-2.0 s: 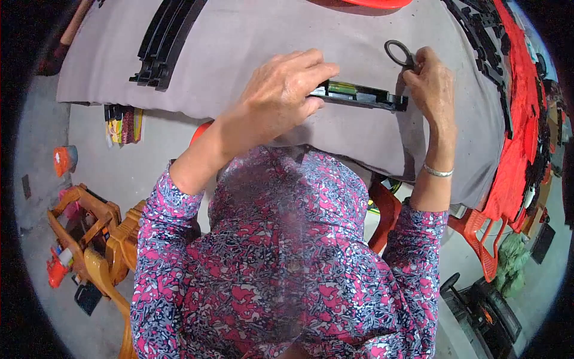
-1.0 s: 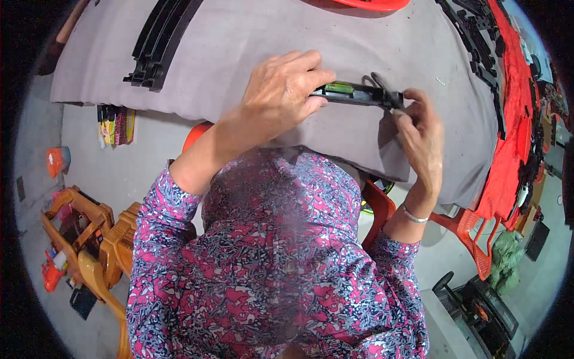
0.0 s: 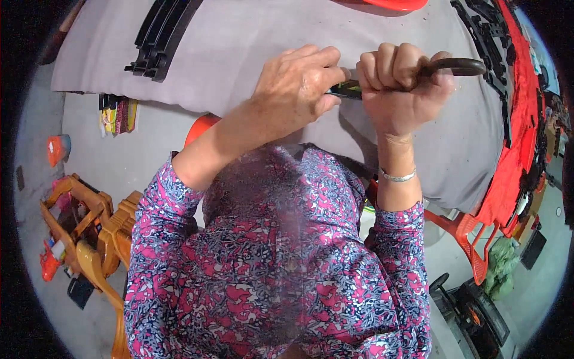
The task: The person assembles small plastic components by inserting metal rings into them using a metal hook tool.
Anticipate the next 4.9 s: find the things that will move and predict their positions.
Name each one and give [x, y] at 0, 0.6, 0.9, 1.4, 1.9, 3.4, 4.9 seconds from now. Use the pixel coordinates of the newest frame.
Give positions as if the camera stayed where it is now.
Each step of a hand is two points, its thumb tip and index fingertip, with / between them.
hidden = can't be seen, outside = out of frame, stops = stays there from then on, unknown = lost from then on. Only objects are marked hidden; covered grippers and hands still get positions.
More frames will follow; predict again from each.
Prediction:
metal rod tool with loop handle: [413, 72] [433, 84] [432, 84] [474, 88] [435, 96] hidden [444, 102]
long curved black plastic housing: [341, 90] [341, 89] [340, 88] [341, 92] [337, 105] [345, 111] [336, 119]
small black plastic insert: hidden hidden hidden hidden hidden outside [358, 119]
left hand: [331, 100]/[338, 81] [336, 101]/[344, 76] [332, 95]/[342, 78] [330, 97]/[339, 75] [321, 101]/[338, 91] [332, 117]/[348, 102] [332, 128]/[354, 100]
right hand: [451, 65]/[407, 85] [472, 78]/[429, 90] [466, 79]/[425, 90] [496, 51]/[482, 73] [434, 76]/[438, 90] outside [374, 120]/[379, 120]

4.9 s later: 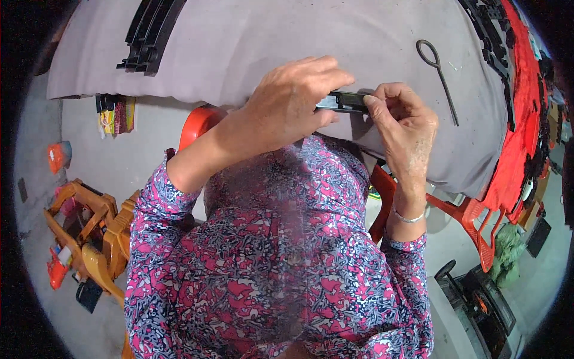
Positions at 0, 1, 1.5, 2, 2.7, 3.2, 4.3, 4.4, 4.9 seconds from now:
metal rod tool with loop handle: [442, 79] [442, 79] [442, 79] [442, 79] [442, 79] [442, 79] [455, 100] [460, 101] [449, 108]
long curved black plastic housing: [330, 101] [328, 104] [327, 103] [335, 102] [348, 101] stops
left hand: [327, 110]/[348, 80] [326, 114]/[349, 77] [326, 111]/[349, 75] [326, 119]/[352, 97] [325, 122]/[349, 111] [325, 121]/[354, 110] [344, 122]/[366, 110] [344, 123]/[366, 110] [343, 128]/[368, 113]
right hand: [370, 100]/[376, 100] [377, 100]/[384, 104] [374, 100]/[380, 103] [374, 103]/[382, 100] [374, 108]/[385, 95] [367, 124]/[384, 96] [462, 94]/[456, 90] [469, 97]/[462, 91] [476, 83]/[450, 109]

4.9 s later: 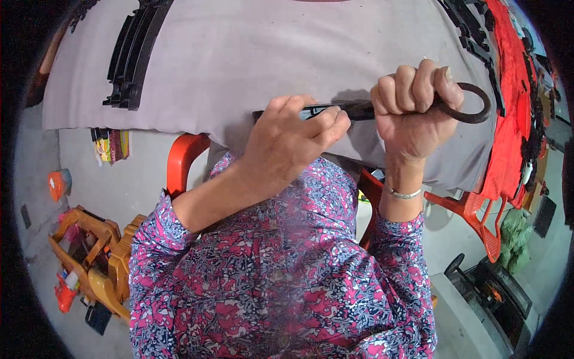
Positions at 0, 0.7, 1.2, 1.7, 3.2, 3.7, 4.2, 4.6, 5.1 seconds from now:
metal rod tool with loop handle: [422, 104] [378, 97] [385, 113] [379, 112] [426, 104] [414, 111] [371, 114] [383, 107] [429, 95]
left hand: [321, 139]/[344, 121] [324, 148]/[348, 121] [320, 145]/[347, 125] [317, 137]/[342, 126] [314, 137]/[339, 120] [313, 137]/[341, 122] [323, 143]/[349, 126] [315, 135]/[337, 120] [311, 120]/[336, 106]
right hand: [448, 71]/[424, 105] [369, 92]/[357, 108] [360, 93]/[355, 107] [356, 101]/[354, 119] [455, 83]/[435, 108] [433, 92]/[417, 118] [341, 114]/[340, 103] [359, 90]/[376, 108] [478, 74]/[445, 98]

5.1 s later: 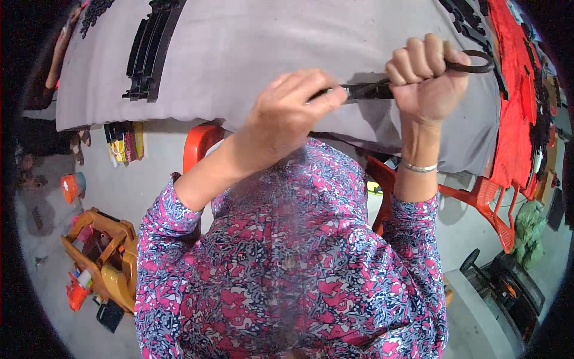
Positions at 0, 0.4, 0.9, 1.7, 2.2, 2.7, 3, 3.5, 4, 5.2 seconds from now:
metal rod tool with loop handle: [423, 74] [433, 90] [421, 87] [415, 88] [391, 84] [384, 86] [416, 78] [417, 81] [409, 83] [418, 86]
long curved black plastic housing: [336, 93] [326, 96] [324, 96] [325, 98] [321, 97] [326, 95] [328, 93] [331, 94] stops
left hand: [317, 105]/[339, 90] [298, 109]/[310, 74] [309, 109]/[323, 81] [311, 116]/[322, 107] [310, 121]/[326, 108] [313, 119]/[325, 106] [313, 112]/[329, 104] [332, 118]/[351, 104] [331, 120]/[355, 103] [332, 122]/[348, 106]
right hand: [466, 48]/[440, 76] [474, 64]/[452, 93] [459, 67]/[435, 90] [453, 71]/[428, 95] [405, 56]/[394, 89] [391, 55]/[384, 87] [448, 54]/[425, 81] [449, 58]/[423, 85] [423, 57]/[409, 90] [448, 66]/[421, 91]

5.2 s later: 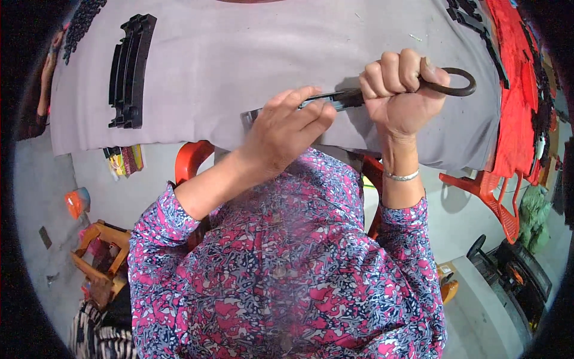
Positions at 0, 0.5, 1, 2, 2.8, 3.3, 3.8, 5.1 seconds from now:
metal rod tool with loop handle: [405, 84] [405, 86] [406, 87] [399, 76] [416, 96] [362, 33] [368, 34] [407, 58]
long curved black plastic housing: [314, 102] [314, 102] [313, 103] [317, 100] [297, 95] [302, 93] [304, 97] [306, 81]
left hand: [317, 128]/[332, 111] [316, 128]/[332, 109] [317, 128]/[332, 112] [305, 103]/[330, 74] [284, 106]/[292, 87] [304, 145]/[323, 101] [303, 143]/[325, 105] [309, 130]/[311, 77]
right hand: [438, 60]/[410, 89] [440, 63]/[411, 90] [441, 67]/[410, 90] [386, 68]/[380, 59] [442, 55]/[419, 98] outside/[375, 27] outside/[381, 27] [414, 22]/[407, 34]

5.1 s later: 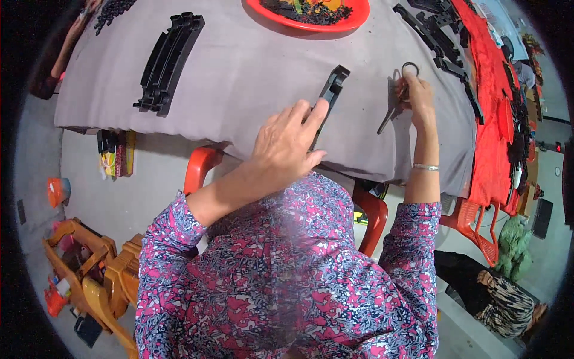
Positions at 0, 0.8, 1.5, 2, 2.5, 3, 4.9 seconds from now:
long curved black plastic housing: [321, 109] [308, 110] [256, 101] [196, 59] stops
long curved black plastic housing: [415, 27] [415, 27] [415, 27] [415, 27] [415, 27] [420, 32] [308, 84]
left hand: [317, 152]/[327, 106] [307, 146]/[300, 95] [282, 197]/[277, 179] [279, 187]/[278, 171] [269, 165]/[271, 154] [279, 150]/[283, 139] [327, 149]/[311, 88]
right hand: [406, 71]/[399, 81] [303, 124]/[311, 110] [252, 109]/[264, 91] [195, 65]/[201, 58] [282, 18]/[280, 14] [425, 44]/[431, 39] [318, 109]/[321, 103]

